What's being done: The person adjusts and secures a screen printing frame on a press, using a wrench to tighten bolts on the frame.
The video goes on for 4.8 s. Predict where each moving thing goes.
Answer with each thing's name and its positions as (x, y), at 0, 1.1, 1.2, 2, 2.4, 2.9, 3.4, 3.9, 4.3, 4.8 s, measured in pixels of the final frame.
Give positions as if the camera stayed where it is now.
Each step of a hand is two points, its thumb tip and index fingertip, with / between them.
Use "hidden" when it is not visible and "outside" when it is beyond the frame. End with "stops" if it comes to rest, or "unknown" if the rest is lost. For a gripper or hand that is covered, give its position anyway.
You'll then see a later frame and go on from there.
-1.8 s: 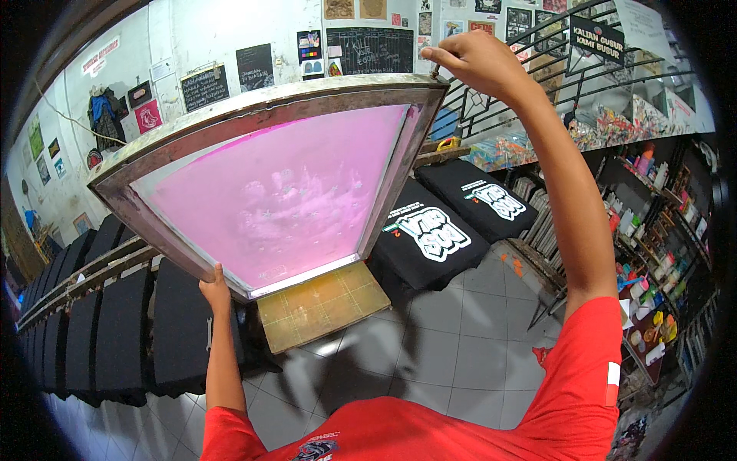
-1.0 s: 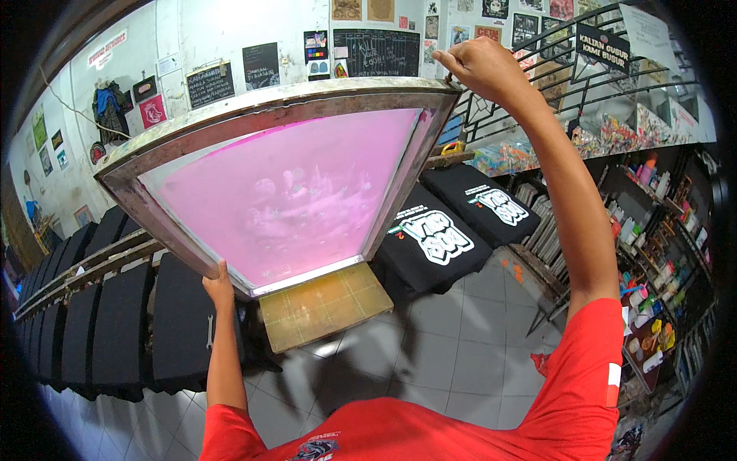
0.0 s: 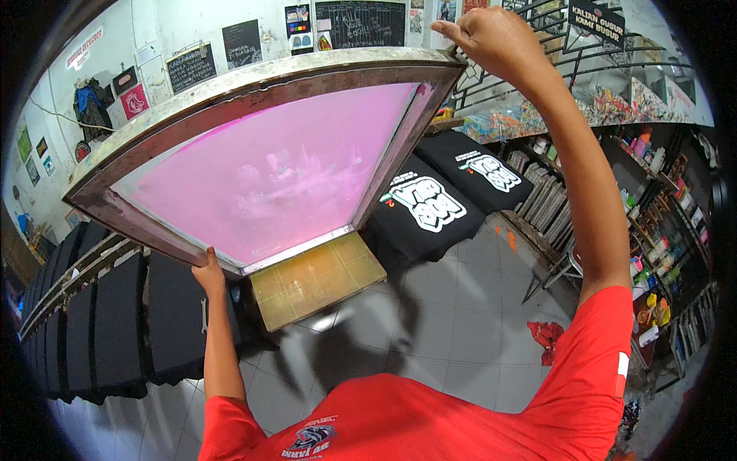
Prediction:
pink mesh screen printing frame: (282, 175) (294, 200) (288, 199) (286, 193) (297, 202) (335, 323) (315, 302) (306, 260) (302, 253) (304, 251)
small metal bolt: (454, 50) (495, 90) (489, 86) (477, 82) (494, 111) (488, 349) hidden hidden hidden hidden
left hand: (211, 245)/(206, 254) (216, 255)/(210, 258) (213, 253)/(210, 261) (214, 250)/(212, 262) (212, 256)/(212, 260) (216, 294)/(221, 298) (226, 309)/(237, 315) (238, 273)/(245, 278) stops
right hand: (445, 32)/(473, 39) (504, 81)/(510, 78) (497, 82)/(505, 75) (474, 72)/(493, 70) (516, 90)/(481, 104) (513, 297)/(476, 285) (463, 312)/(452, 298) (413, 258)/(411, 261) (404, 258)/(401, 261) (402, 260)/(398, 263)

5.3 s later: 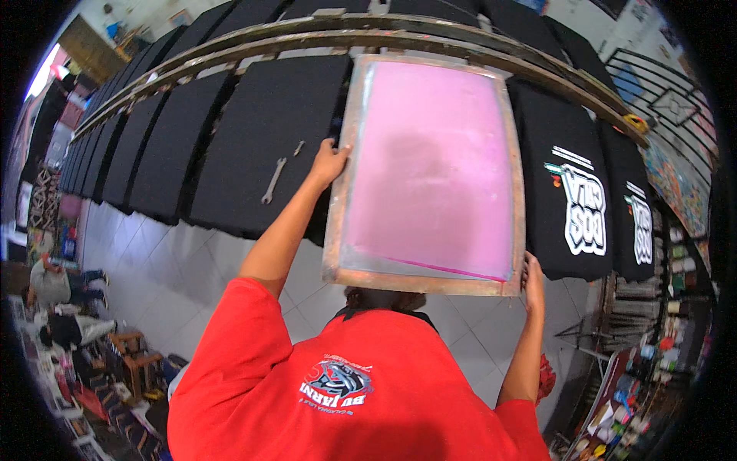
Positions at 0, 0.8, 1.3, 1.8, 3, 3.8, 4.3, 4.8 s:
small metal bolt: (298, 148) (308, 252) (318, 318) (345, 294) (350, 268) stops
left hand: (347, 147)/(336, 144) (312, 149)/(313, 146) (316, 325)/(330, 315) (326, 260)/(327, 262) (347, 260)/(343, 270) (345, 259)/(342, 276) (346, 258)/(346, 273) (345, 255)/(347, 267)
right hand: (534, 259)/(526, 254) (398, 321)/(410, 311) (312, 333)/(318, 327) (339, 303)/(344, 304) (348, 282)/(344, 282) (347, 280)/(336, 276) (342, 284)/(342, 284) (348, 281)/(347, 282)

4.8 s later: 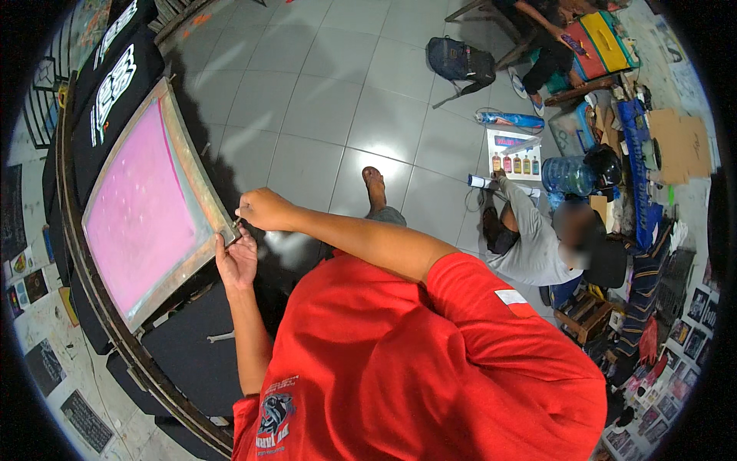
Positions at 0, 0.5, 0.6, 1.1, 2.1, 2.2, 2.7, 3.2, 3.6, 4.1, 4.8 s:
steel open-ended wrench: (226, 335) (226, 335) (226, 335) (226, 335) (226, 335) (226, 335) (226, 335) (226, 335) (226, 335) (230, 332) (255, 283)
left hand: (218, 233)/(232, 223) (219, 234)/(228, 224) (219, 233)/(228, 225) (220, 233)/(230, 224) (220, 235)/(229, 226) (223, 233)/(232, 226) (226, 230)/(236, 225) (227, 229)/(238, 222) (246, 274)/(253, 267) (228, 339)/(219, 331) (259, 283)/(258, 278)
right hand: (237, 213)/(246, 213) (241, 216)/(251, 216) (243, 217)/(253, 217) (241, 220)/(253, 219) (240, 220)/(252, 218) (242, 219)/(255, 218) (248, 211)/(262, 217) (251, 215)/(260, 209) (254, 207)/(257, 199) (279, 244)/(271, 237) (268, 293)/(247, 284)

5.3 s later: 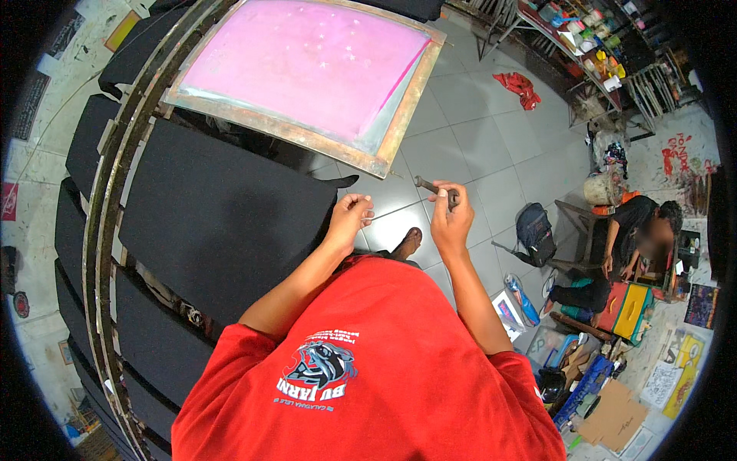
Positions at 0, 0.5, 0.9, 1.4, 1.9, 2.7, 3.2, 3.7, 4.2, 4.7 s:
steel open-ended wrench: (436, 190) (419, 189) (414, 188) (415, 165) (405, 165) (394, 204) (391, 208) (390, 206) (396, 204) (399, 205)
left hand: (369, 198)/(369, 198) (379, 170)/(392, 177) (382, 171)/(393, 176) (382, 172)/(394, 177) (378, 175)/(387, 180) (382, 175)/(382, 177) (384, 174)/(387, 177) stops
right hand: (441, 192)/(441, 190) (419, 194)/(423, 189) (414, 193)/(419, 188) (417, 150)/(423, 148) (406, 141)/(403, 145) (390, 209)/(375, 227) (383, 215)/(381, 240) (382, 214)/(373, 224) (387, 216)/(381, 228) (392, 217)/(385, 230)

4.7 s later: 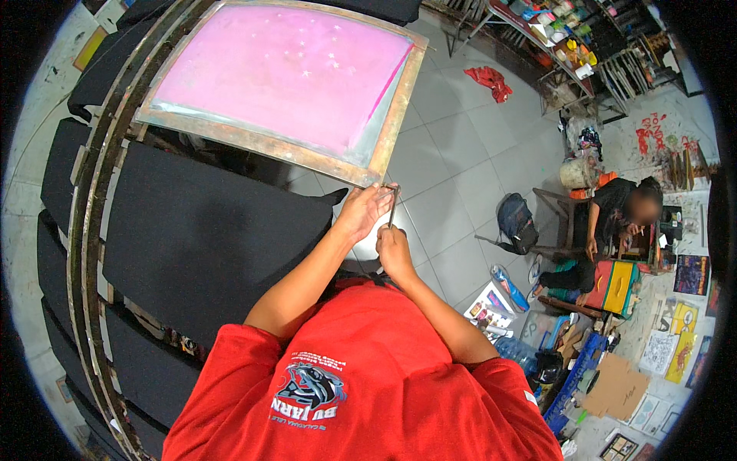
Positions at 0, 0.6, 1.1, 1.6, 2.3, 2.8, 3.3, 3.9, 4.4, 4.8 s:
steel open-ended wrench: (391, 216) (405, 207) (407, 191) (393, 187) (381, 202) (375, 222) (391, 216) (407, 181) (397, 185) (402, 165)
small metal bolt: (390, 186) (390, 186) (389, 187) (386, 185) (372, 205) (378, 196) (386, 188) (386, 187) (387, 187) (384, 196)
left hand: (377, 183)/(384, 186) (377, 184)/(382, 185) (377, 186)/(380, 184) (374, 183)/(380, 181) (365, 188)/(368, 187) (367, 189)/(367, 187) (373, 184)/(374, 183) (371, 184)/(375, 183) (363, 170)/(372, 174) (362, 173)/(367, 175)
right hand: (386, 228)/(379, 241) (399, 211)/(395, 220) (404, 196)/(413, 205) (396, 183)/(409, 182) (370, 182)/(370, 191) (374, 222)/(360, 241) (387, 232)/(393, 215) (409, 181)/(416, 189) (401, 173)/(409, 173) (405, 131)/(408, 140)

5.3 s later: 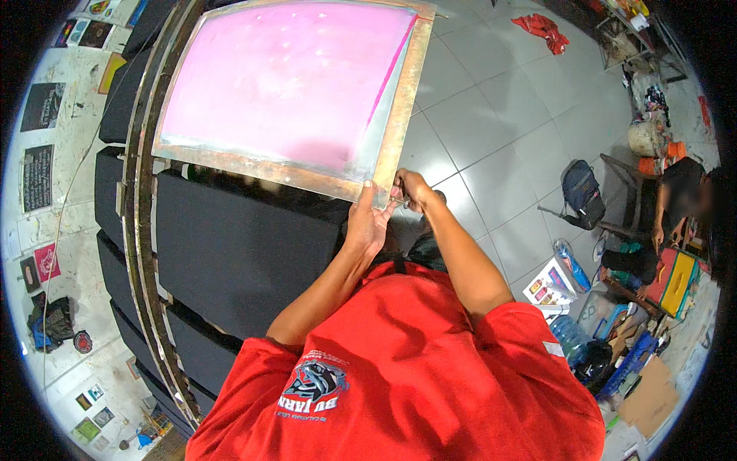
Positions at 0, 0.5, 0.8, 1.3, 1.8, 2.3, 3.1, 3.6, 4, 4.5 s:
steel open-ended wrench: (405, 194) (402, 202) (398, 222) (405, 221) (413, 222) (415, 212) hidden hidden (417, 187) (413, 186)
small metal bolt: (397, 199) (398, 196) (405, 187) (410, 185) (409, 190) (409, 188) (407, 194) (406, 187) (411, 194) (403, 207)
left hand: (369, 181)/(379, 179) (368, 179)/(381, 177) (374, 175)/(380, 169) (380, 172)/(388, 168) (383, 173)/(391, 169) (381, 174)/(388, 171) (382, 176)/(390, 173) (382, 176)/(391, 175) (382, 181)/(389, 173) (372, 188)/(386, 185)
right hand: (397, 172)/(397, 182) (399, 184)/(392, 198) (395, 231)/(387, 245) (398, 227)/(391, 250) (404, 241)/(411, 246) (413, 231)/(413, 242) (420, 238)/(422, 226) (421, 219)/(419, 206) (419, 196)/(430, 174) (414, 180)/(425, 164)

